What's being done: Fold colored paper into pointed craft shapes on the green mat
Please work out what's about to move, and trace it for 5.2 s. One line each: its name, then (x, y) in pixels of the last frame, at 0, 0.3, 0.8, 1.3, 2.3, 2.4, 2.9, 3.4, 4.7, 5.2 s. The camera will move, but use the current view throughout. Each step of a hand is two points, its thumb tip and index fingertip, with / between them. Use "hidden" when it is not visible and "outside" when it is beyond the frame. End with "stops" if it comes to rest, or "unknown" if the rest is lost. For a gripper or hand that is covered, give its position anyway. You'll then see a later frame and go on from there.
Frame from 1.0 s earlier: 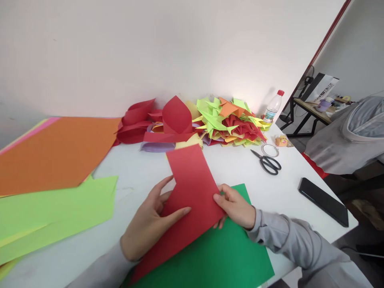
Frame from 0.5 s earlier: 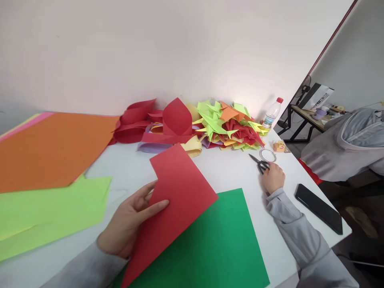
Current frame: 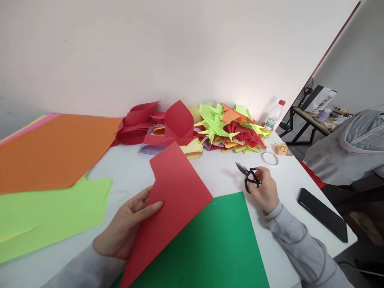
red paper sheet: (172, 205) (171, 205) (169, 204) (169, 204) (170, 205) (170, 205) (171, 206) (172, 206) (180, 210) (179, 205)
black-handled scissors: (249, 175) (247, 184) (232, 192) (237, 194) (239, 212) (239, 212) (239, 211) (239, 210) (237, 211) (233, 211)
left hand: (169, 201)/(170, 180) (170, 200)/(170, 179) (167, 198)/(168, 179) (168, 198)/(168, 179) (171, 197)/(168, 180) (171, 198)/(168, 181) (171, 197)/(168, 179) (171, 199)/(169, 180) (182, 203)/(181, 189) unknown
right hand: (251, 182)/(255, 169) (251, 182)/(243, 182) (242, 195)/(233, 191) (255, 183)/(225, 188) (253, 187)/(220, 215) (252, 188)/(221, 215) (252, 189)/(221, 215) (253, 189)/(223, 214) (244, 201)/(218, 213) (240, 209)/(214, 209)

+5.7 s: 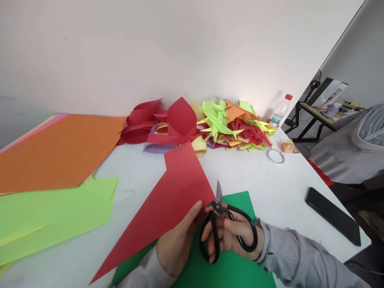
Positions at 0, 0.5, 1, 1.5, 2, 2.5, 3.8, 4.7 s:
red paper sheet: (181, 200) (180, 195) (181, 194) (185, 192) (189, 189) (187, 195) (176, 201) (175, 202)
black-handled scissors: (226, 220) (224, 218) (225, 220) (231, 214) (232, 213) (232, 212) (233, 217) (233, 217)
right hand: (227, 220)/(206, 213) (234, 201)/(206, 234) (239, 207)/(206, 236) (245, 198)/(213, 228) (245, 191)/(216, 225) (244, 193)/(217, 226) (238, 198)/(219, 236) (241, 194)/(219, 235)

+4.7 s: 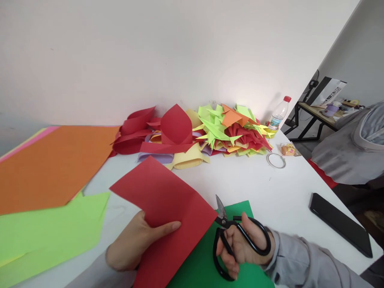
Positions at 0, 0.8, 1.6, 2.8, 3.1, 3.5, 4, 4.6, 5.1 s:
red paper sheet: (169, 220) (168, 220) (167, 220) (170, 223) (171, 223) (169, 222) (166, 222) (174, 225) (175, 225)
left hand: (187, 220)/(180, 210) (184, 222)/(179, 210) (182, 222)/(177, 210) (185, 225)/(181, 212) (185, 225)/(181, 211) (183, 225)/(180, 213) (182, 225)/(179, 212) (188, 228)/(185, 216) (188, 219)/(187, 219)
right hand: (241, 206)/(218, 256) (243, 207)/(221, 255) (243, 205)/(221, 254) (241, 207)/(221, 259) (243, 207)/(221, 257) (244, 206)/(221, 256) (243, 209)/(222, 259) (237, 216)/(218, 261) (237, 215)/(218, 260)

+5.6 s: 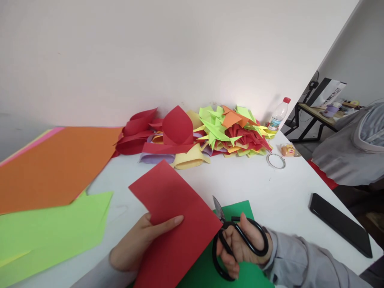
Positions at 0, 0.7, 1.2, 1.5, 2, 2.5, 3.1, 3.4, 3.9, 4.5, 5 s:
red paper sheet: (177, 224) (177, 225) (175, 223) (172, 223) (175, 225) (172, 225) (173, 232) (181, 235) (179, 233) (180, 231) (183, 237)
left hand: (190, 216)/(188, 217) (190, 215)/(188, 215) (189, 214)/(187, 215) (188, 214)/(185, 215) (189, 218)/(186, 218) (187, 220)/(185, 217) (186, 226)/(186, 222) (191, 228)/(194, 223) (191, 228)/(192, 225) (181, 211)/(183, 219) (189, 219)/(189, 222)
right hand: (242, 206)/(218, 255) (244, 205)/(218, 252) (244, 205)/(219, 253) (244, 206)/(219, 255) (240, 207)/(219, 259) (241, 209)/(220, 258) (236, 209)/(221, 269) (236, 209)/(219, 270) (240, 209)/(219, 263) stops

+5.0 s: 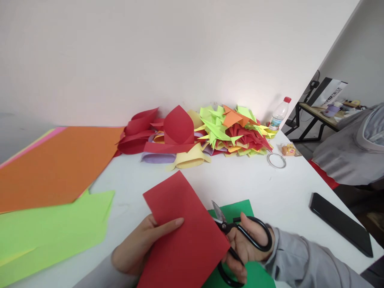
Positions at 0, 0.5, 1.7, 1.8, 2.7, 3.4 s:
red paper sheet: (185, 235) (183, 233) (185, 237) (184, 236) (182, 240) (190, 244)
left hand: (190, 218)/(190, 220) (190, 217)/(189, 217) (192, 221)/(193, 220) (192, 221)/(192, 220) (182, 206)/(187, 214) (193, 218)/(193, 215)

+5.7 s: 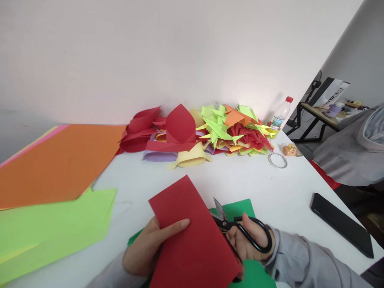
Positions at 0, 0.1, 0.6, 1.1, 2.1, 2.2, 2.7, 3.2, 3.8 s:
red paper sheet: (192, 242) (192, 242) (197, 246) (195, 245) (198, 247) (195, 246) (202, 248) (200, 247) (204, 249)
left hand: (193, 219)/(194, 214) (187, 215)/(192, 214) (193, 214)/(190, 209) (193, 214)/(188, 207) (194, 216)/(191, 211) (194, 216)/(190, 211) (199, 221)/(198, 215) (198, 220)/(196, 215) (201, 222)/(199, 218)

